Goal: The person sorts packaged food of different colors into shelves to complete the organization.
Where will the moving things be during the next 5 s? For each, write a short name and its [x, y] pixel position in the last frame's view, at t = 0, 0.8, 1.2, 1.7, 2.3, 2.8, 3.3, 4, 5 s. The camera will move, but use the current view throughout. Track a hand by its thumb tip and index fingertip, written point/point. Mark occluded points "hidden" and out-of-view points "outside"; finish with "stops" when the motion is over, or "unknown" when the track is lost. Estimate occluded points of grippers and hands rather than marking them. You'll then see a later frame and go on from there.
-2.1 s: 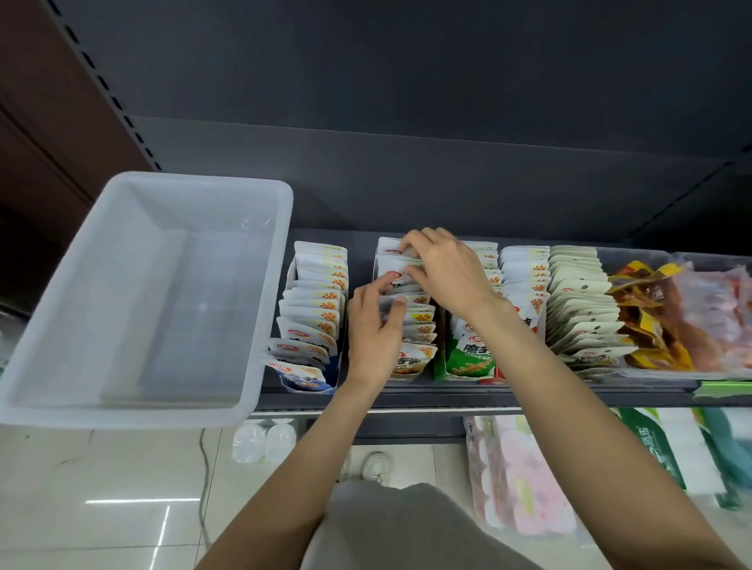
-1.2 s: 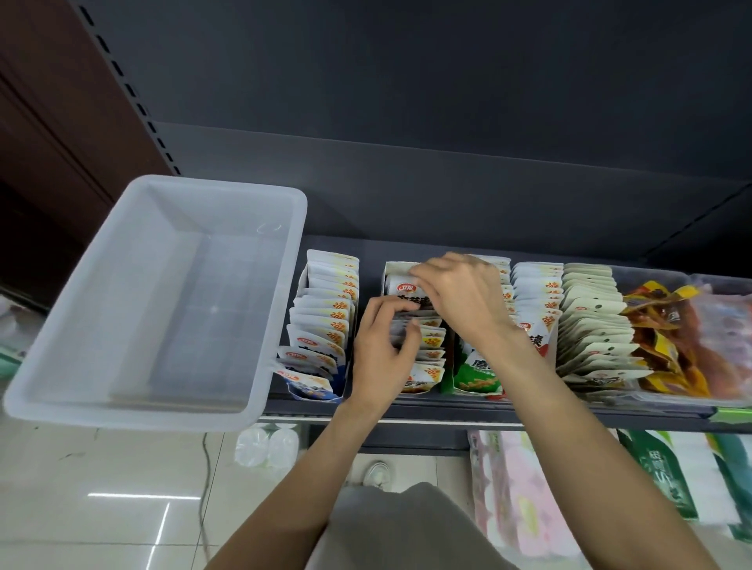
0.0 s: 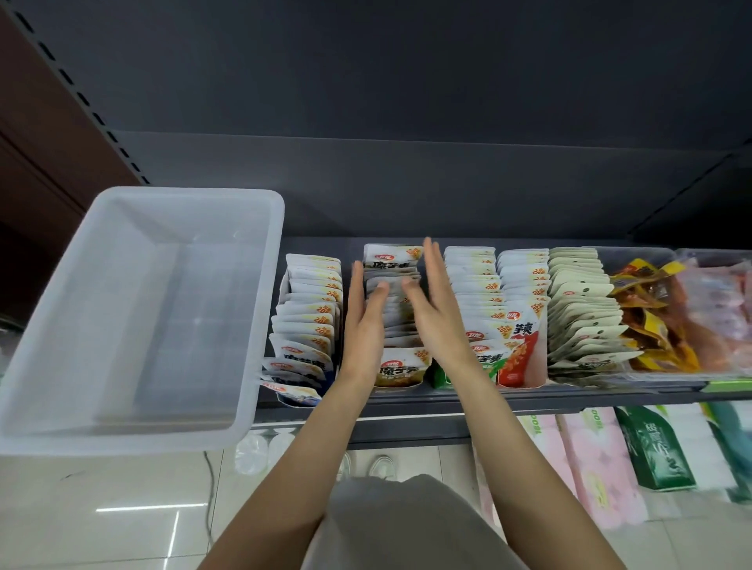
left hand: [386, 283]/[362, 254] [380, 292]/[360, 268] [386, 282]/[360, 252] [371, 298]/[357, 275] [392, 288]/[378, 249] [393, 279]/[377, 245] [379, 307]/[365, 271] [403, 327]/[365, 284] [387, 279]/[360, 253]
right hand: [402, 274]/[426, 234] [415, 280]/[425, 258] [400, 284]/[423, 246] [406, 312]/[424, 277] [389, 318]/[414, 272] [408, 330]/[429, 290] [399, 299]/[417, 264] [378, 250]/[381, 225] [387, 255]/[385, 249]

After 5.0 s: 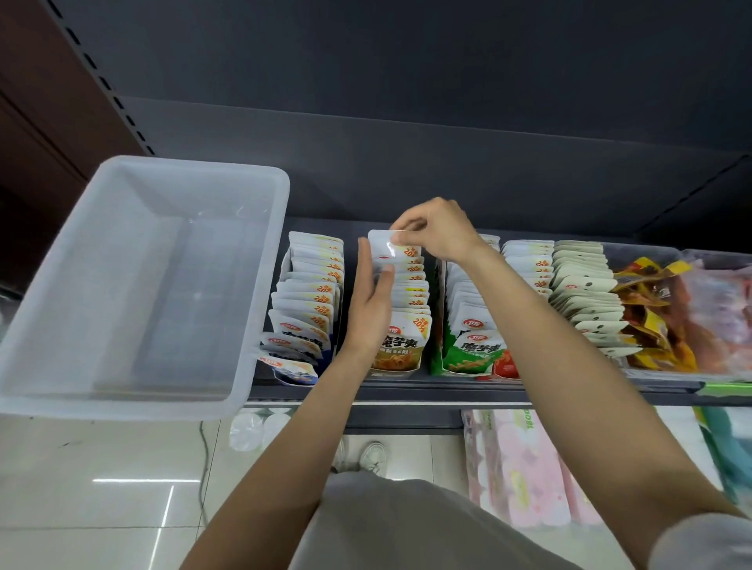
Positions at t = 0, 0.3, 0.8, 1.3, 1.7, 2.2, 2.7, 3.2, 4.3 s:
box of white-and-brown snack packets: [401, 303] [399, 303] [420, 305] stops
left hand: [389, 262]/[364, 234] [379, 270]/[360, 250] [409, 277]/[390, 254] [421, 276]/[398, 245] [263, 262]/[280, 248] [302, 264]/[300, 243] [299, 274]/[318, 257] [297, 274]/[295, 270] [283, 271]/[296, 268]
right hand: [391, 238]/[389, 232] [406, 230]/[395, 223] [431, 232]/[416, 234] [432, 237]/[415, 218] [346, 261]/[330, 250] [332, 249]/[332, 232] [335, 247]/[335, 244] [329, 261]/[325, 242] [335, 257]/[343, 233]

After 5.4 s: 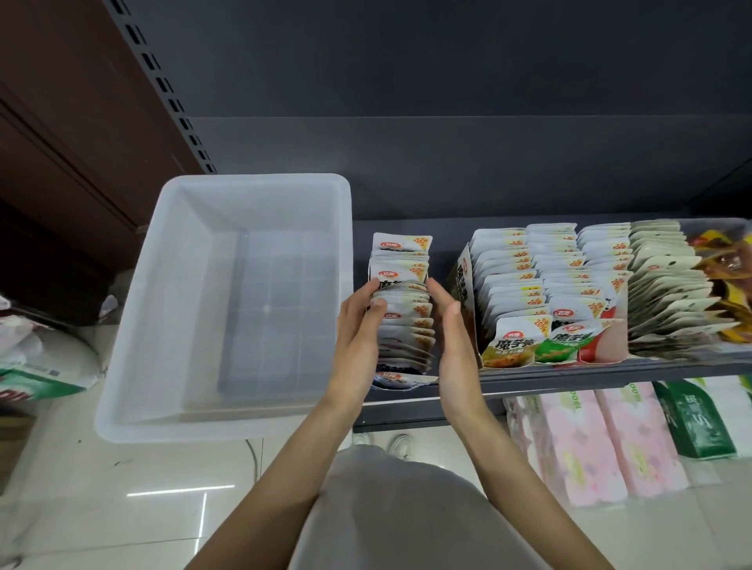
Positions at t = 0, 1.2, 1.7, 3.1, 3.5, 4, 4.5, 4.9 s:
left hand: [381, 297]/[381, 275] [407, 339]/[375, 274] [412, 345]/[375, 287] [383, 320]/[375, 290] [396, 323]/[376, 287] [392, 329]/[374, 294] [391, 323]/[363, 284] [386, 267]/[368, 240]
right hand: [443, 302]/[421, 276] [404, 339]/[429, 282] [403, 357]/[437, 294] [394, 350]/[423, 306] [406, 368]/[442, 294] [405, 366]/[452, 300] [408, 361]/[433, 303] [425, 281]/[445, 233]

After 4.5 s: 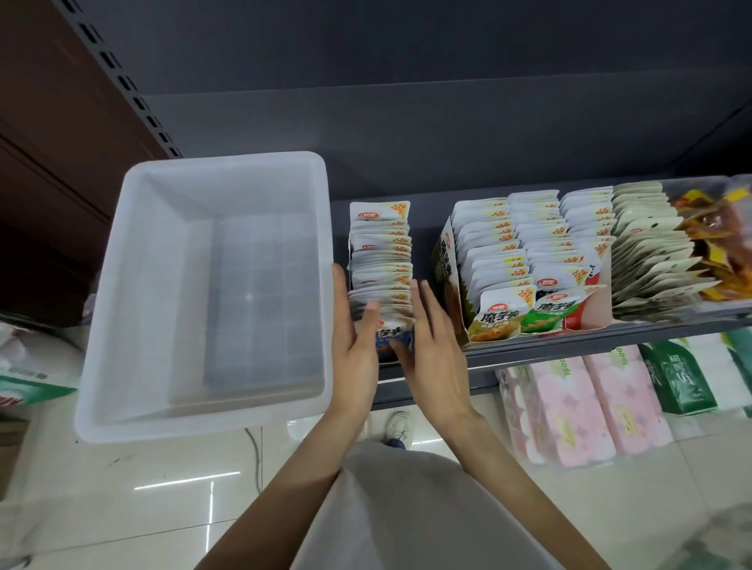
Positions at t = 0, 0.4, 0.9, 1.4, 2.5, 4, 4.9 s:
left hand: [373, 303]/[343, 264] [365, 245]/[345, 219] [354, 243]/[358, 231] [348, 258]/[343, 229] [383, 249]/[345, 216] [360, 239]/[343, 218] [376, 273]/[349, 244]
right hand: [395, 340]/[416, 279] [406, 258]/[424, 206] [389, 209]/[381, 213] [425, 214]/[417, 185] [380, 213]/[391, 216] [398, 227]/[406, 207] [374, 304]/[405, 255]

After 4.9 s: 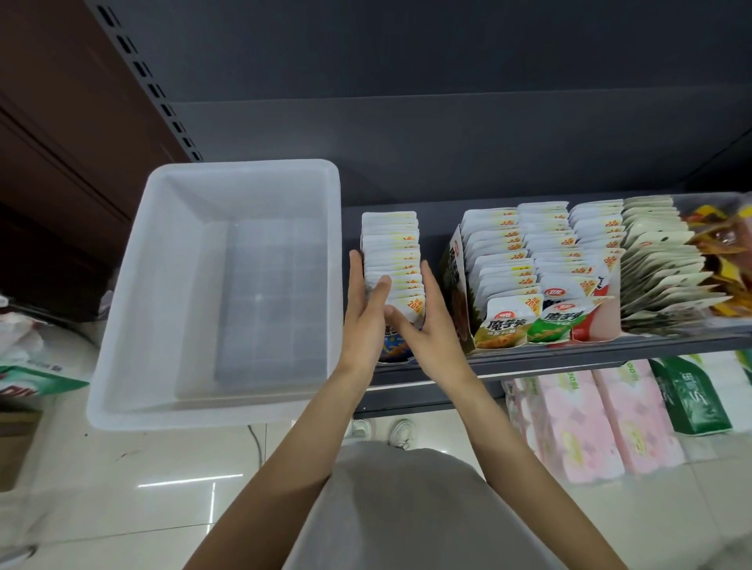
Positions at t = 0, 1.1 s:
box of white-and-blue snack packets: [392, 286] [426, 283]
left hand: [385, 278]/[359, 249] [427, 277]/[406, 247]
right hand: [381, 308]/[414, 262] [426, 300]/[460, 252]

